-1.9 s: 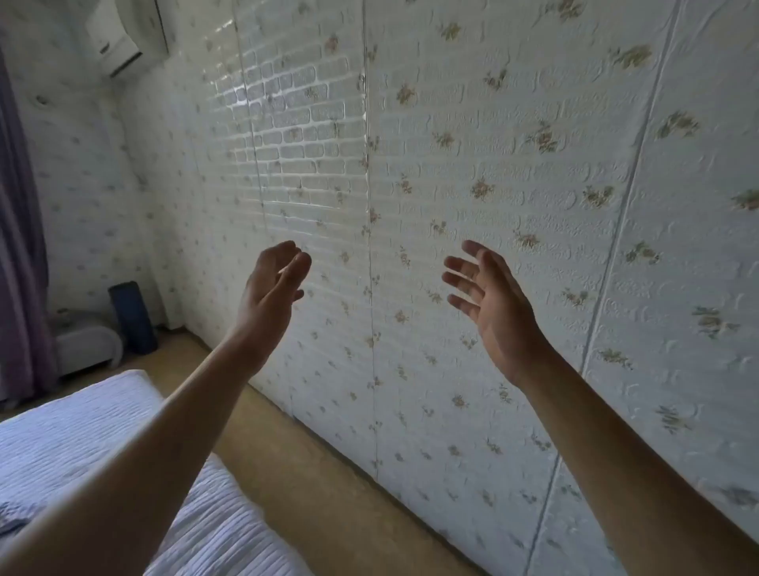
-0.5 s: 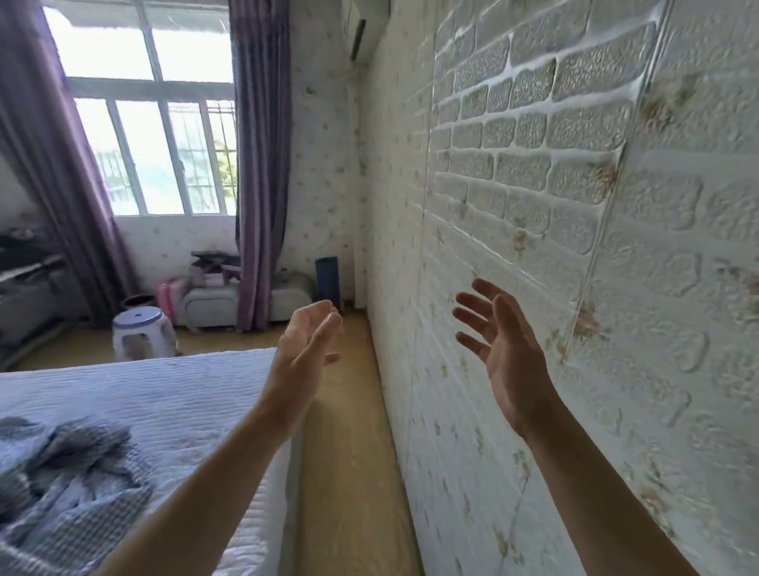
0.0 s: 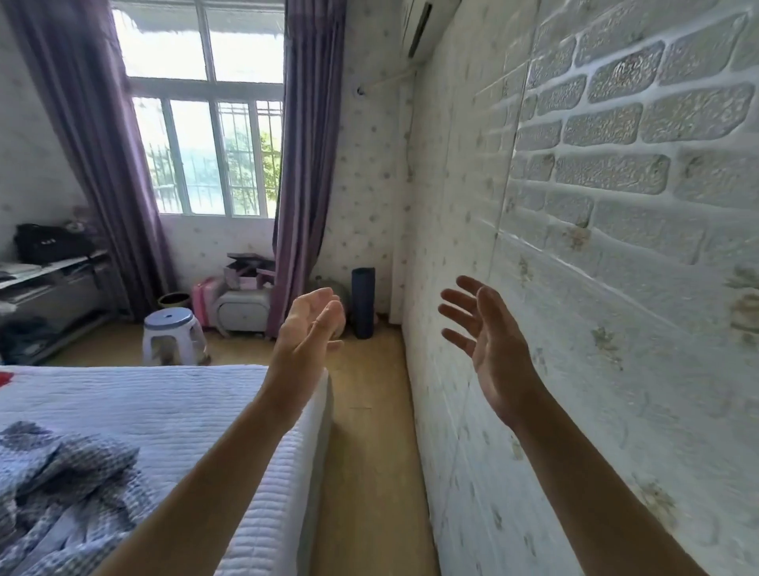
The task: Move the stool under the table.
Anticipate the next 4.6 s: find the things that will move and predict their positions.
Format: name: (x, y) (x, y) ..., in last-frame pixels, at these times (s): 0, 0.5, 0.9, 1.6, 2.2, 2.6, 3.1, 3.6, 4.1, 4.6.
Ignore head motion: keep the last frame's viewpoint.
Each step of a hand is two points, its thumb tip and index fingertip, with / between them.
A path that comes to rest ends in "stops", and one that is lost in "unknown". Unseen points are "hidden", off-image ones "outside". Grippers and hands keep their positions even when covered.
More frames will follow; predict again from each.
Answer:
left hand: (336, 303)/(336, 287) (327, 250)/(326, 248) (353, 216)/(351, 215) (339, 199)/(337, 201) (339, 200)/(338, 203) (324, 198)/(322, 201) (294, 197)/(292, 201) (271, 197)/(267, 201) (240, 201)/(237, 203) (194, 215)/(193, 216)
right hand: (475, 289)/(453, 279) (408, 239)/(399, 241) (406, 218)/(399, 218) (379, 195)/(375, 195) (371, 193)/(365, 197) (352, 189)/(345, 194) (319, 189)/(313, 192) (288, 191)/(282, 194) (254, 196)/(249, 198) (213, 202)/(207, 205)

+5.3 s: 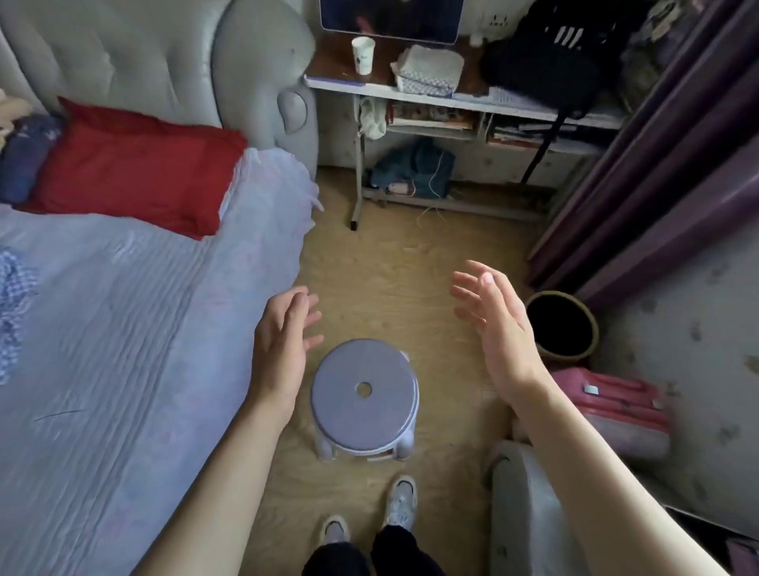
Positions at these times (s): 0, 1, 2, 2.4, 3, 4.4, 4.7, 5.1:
round lavender plastic stool: (364, 398) (364, 398) (378, 393) (398, 322) (471, 270) (509, 259) (514, 254) (517, 247)
left hand: (298, 292)/(307, 287) (321, 353)/(318, 351) (351, 362)/(325, 345) (380, 287)/(352, 271) (469, 217)/(450, 204) (520, 201)/(506, 191) (528, 201)/(508, 187) (528, 174)/(517, 169)
right hand: (483, 274)/(460, 262) (388, 345)/(400, 343) (386, 372)/(415, 350) (419, 302)/(450, 282) (506, 241)/(538, 229) (546, 215)/(568, 208) (550, 215)/(572, 208) (551, 195)/(569, 192)

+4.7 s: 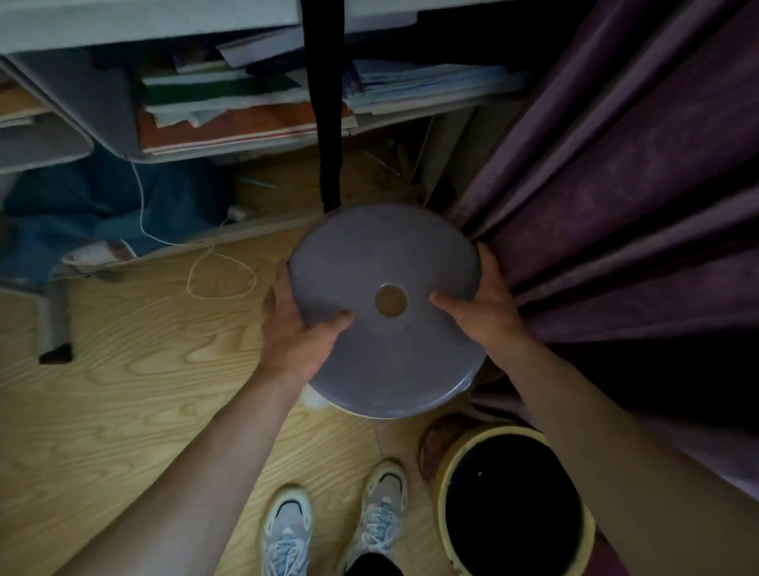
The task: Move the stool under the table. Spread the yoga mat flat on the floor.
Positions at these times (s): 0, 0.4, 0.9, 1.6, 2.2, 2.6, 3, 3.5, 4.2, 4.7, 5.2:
round lavender plastic stool: (389, 306) (388, 310) (389, 332) (389, 332) hidden hidden hidden hidden hidden hidden hidden
left hand: (358, 308)/(293, 253) (311, 267)/(276, 235) unknown
right hand: (432, 292)/(475, 241) (417, 274)/(464, 233) unknown

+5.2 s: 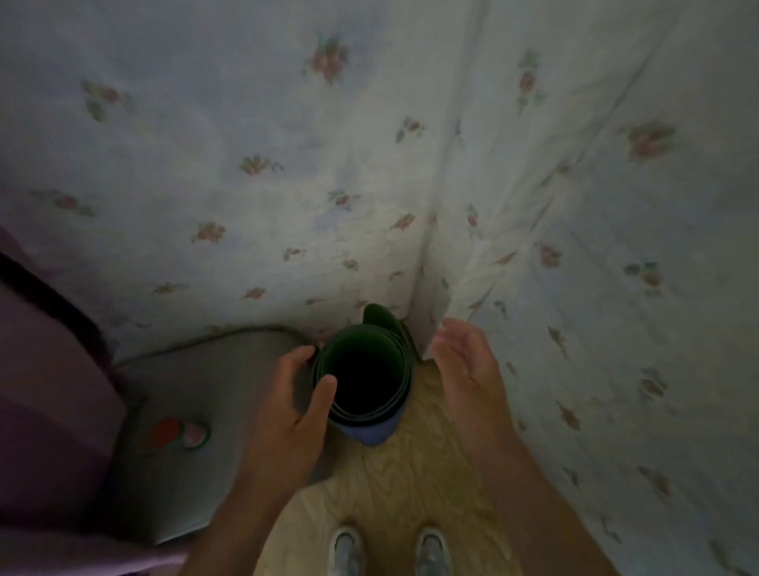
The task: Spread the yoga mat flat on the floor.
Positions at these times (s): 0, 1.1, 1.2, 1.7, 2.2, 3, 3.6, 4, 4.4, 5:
blue and green yoga mat: (364, 380) (369, 407) (372, 430) (399, 566) outside outside outside outside outside outside
left hand: (329, 374)/(317, 346) (333, 401)/(332, 388) (337, 427)/(332, 411) outside outside outside outside outside outside outside
right hand: (433, 339)/(439, 318) (403, 391)/(398, 384) (407, 413)/(401, 396) outside/(442, 555) outside outside outside outside outside outside

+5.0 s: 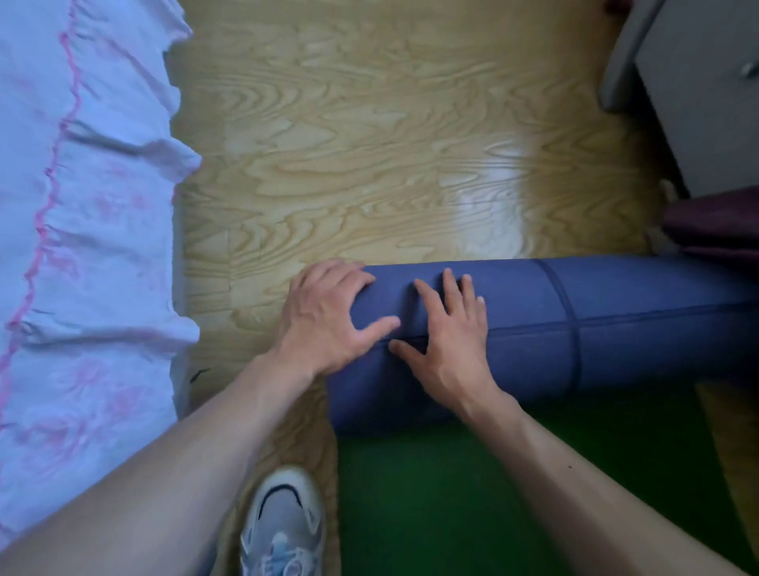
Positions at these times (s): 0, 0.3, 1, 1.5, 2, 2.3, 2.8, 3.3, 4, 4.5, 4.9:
blue and green yoga mat: (540, 356) (543, 353) (528, 299) (489, 209) (501, 132) (483, 88) (450, 38) outside outside outside outside
left hand: (391, 316)/(367, 291) (406, 376)/(382, 297) (441, 316)/(432, 230) (423, 187)/(400, 138) (439, 76)/(415, 62) (447, 93)/(427, 58) outside outside outside outside outside
right hand: (392, 334)/(420, 275) (409, 286)/(424, 243) (469, 238)/(504, 185) (475, 126)/(491, 113) (474, 115)/(507, 59) (460, 27)/(484, 7) (458, 17)/outside outside outside outside outside

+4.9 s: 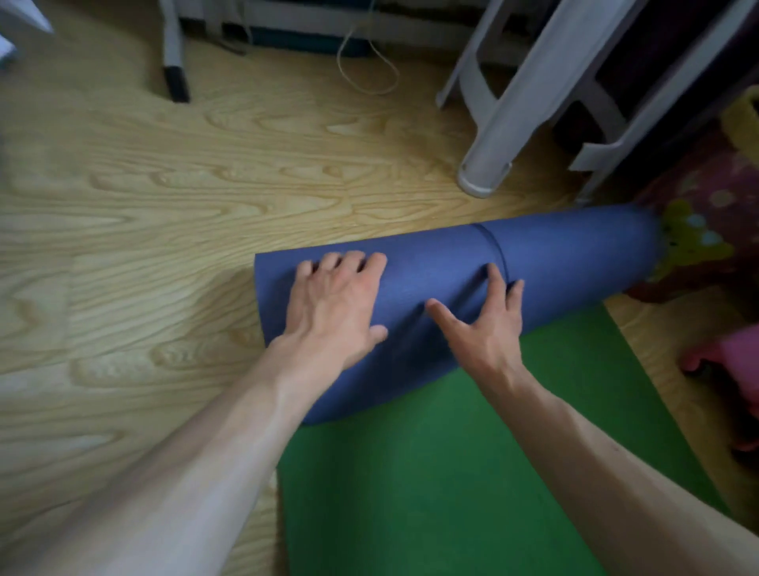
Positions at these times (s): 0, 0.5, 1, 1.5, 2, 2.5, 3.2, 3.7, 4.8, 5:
blue and green yoga mat: (451, 386) (443, 386) (437, 380) (431, 371) (424, 331) outside stops
left hand: (385, 325)/(377, 254) (364, 347)/(353, 270) (372, 317)/(364, 240) (397, 393)/(392, 314) (396, 394)/(381, 315) (401, 309)/(361, 236) unknown
right hand: (429, 302)/(487, 265) (428, 327)/(470, 275) (427, 332)/(462, 277) (414, 281)/(444, 223) (397, 343)/(416, 287) (440, 364)/(474, 282) unknown

